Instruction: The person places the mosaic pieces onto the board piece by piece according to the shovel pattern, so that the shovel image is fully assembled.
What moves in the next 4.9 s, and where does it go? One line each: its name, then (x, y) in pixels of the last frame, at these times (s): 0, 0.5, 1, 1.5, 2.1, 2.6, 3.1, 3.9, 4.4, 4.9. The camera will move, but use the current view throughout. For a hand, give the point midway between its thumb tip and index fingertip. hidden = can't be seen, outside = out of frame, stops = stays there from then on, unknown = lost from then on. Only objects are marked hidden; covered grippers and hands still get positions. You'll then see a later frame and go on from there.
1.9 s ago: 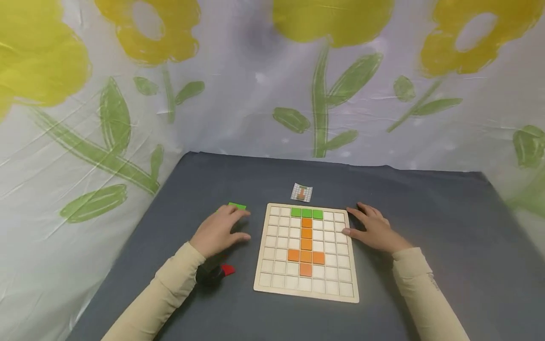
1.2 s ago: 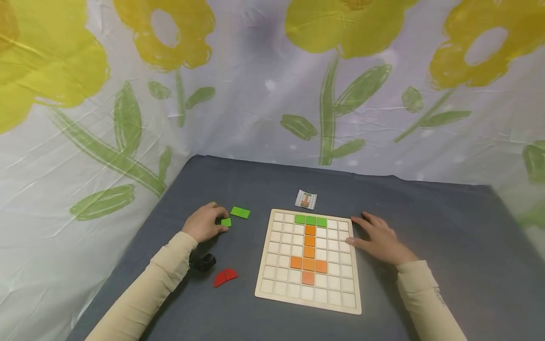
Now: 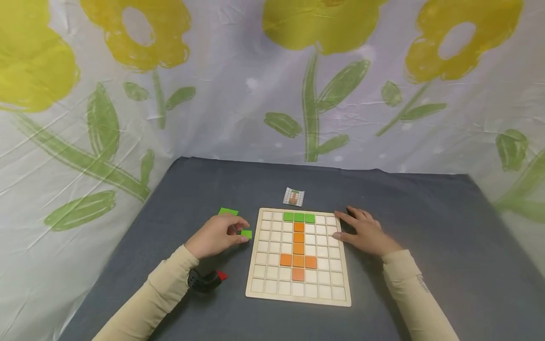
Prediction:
green square tile: (246, 234) (258, 239) (274, 255) (283, 269) stops
left hand: (243, 233) (256, 239) (272, 255) (279, 268) (282, 273) (282, 273) (277, 261) (226, 210) stops

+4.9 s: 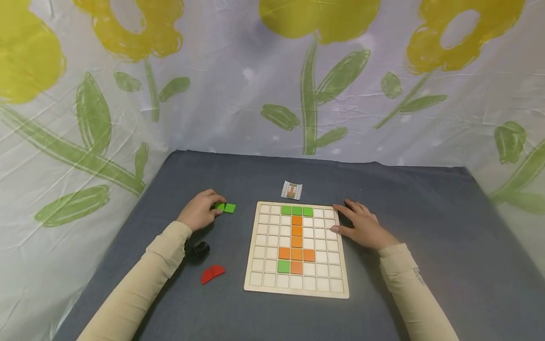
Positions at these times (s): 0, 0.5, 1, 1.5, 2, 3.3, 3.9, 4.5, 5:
green square tile: (220, 207) (224, 203) (244, 205) (272, 217) (290, 232) (310, 270) stops
left hand: (220, 207) (224, 201) (244, 205) (271, 216) (288, 232) (308, 270) (310, 272) (263, 213) (234, 204)

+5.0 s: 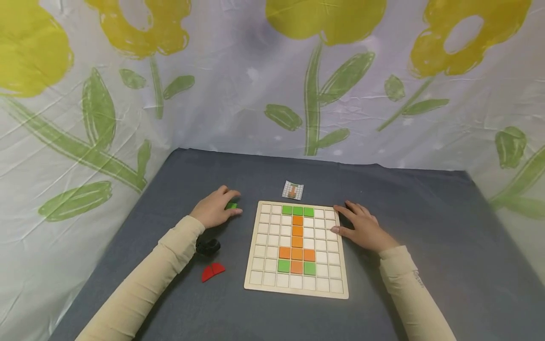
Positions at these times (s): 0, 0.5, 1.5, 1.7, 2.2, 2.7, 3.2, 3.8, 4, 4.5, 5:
green square tile: (232, 207) (231, 208) (238, 209) (248, 213) (275, 229) (287, 249) (296, 274) (295, 280) stops
left hand: (236, 203) (229, 208) (237, 210) (246, 212) (271, 229) (283, 249) (291, 274) (291, 281) (292, 283) (294, 283) (273, 256)

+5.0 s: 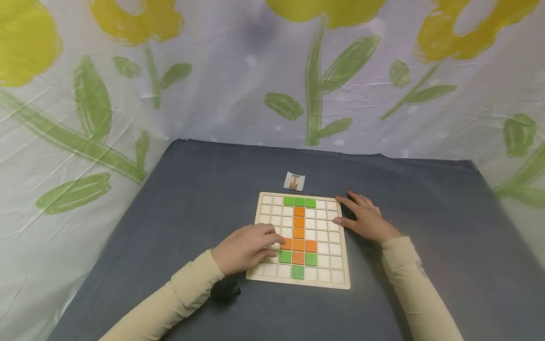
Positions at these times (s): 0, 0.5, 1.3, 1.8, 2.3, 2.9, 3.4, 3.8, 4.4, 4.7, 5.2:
red quarter-circle tile: (220, 260) (220, 260) (224, 248) (221, 244) (220, 246) (222, 243) (235, 243) (254, 248) (282, 275) (285, 273) (286, 270)
left hand: (274, 249) (232, 239) (225, 247) (216, 236) (217, 246) (220, 243) (233, 242) (253, 248) (280, 275) (284, 273) (280, 267)

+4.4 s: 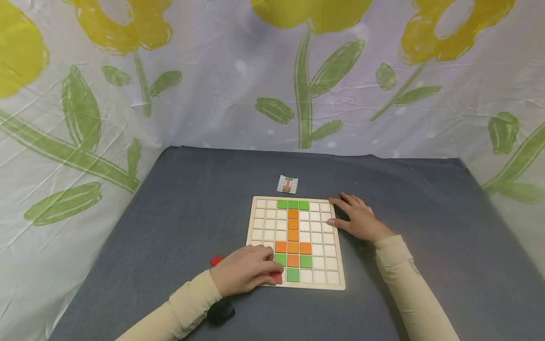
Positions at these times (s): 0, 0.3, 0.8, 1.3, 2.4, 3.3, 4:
red quarter-circle tile: (216, 260) (216, 260) (216, 260) hidden (240, 251) (302, 269) (309, 274)
left hand: (274, 278) (278, 275) (275, 270) (250, 259) (239, 253) (295, 271) (301, 280)

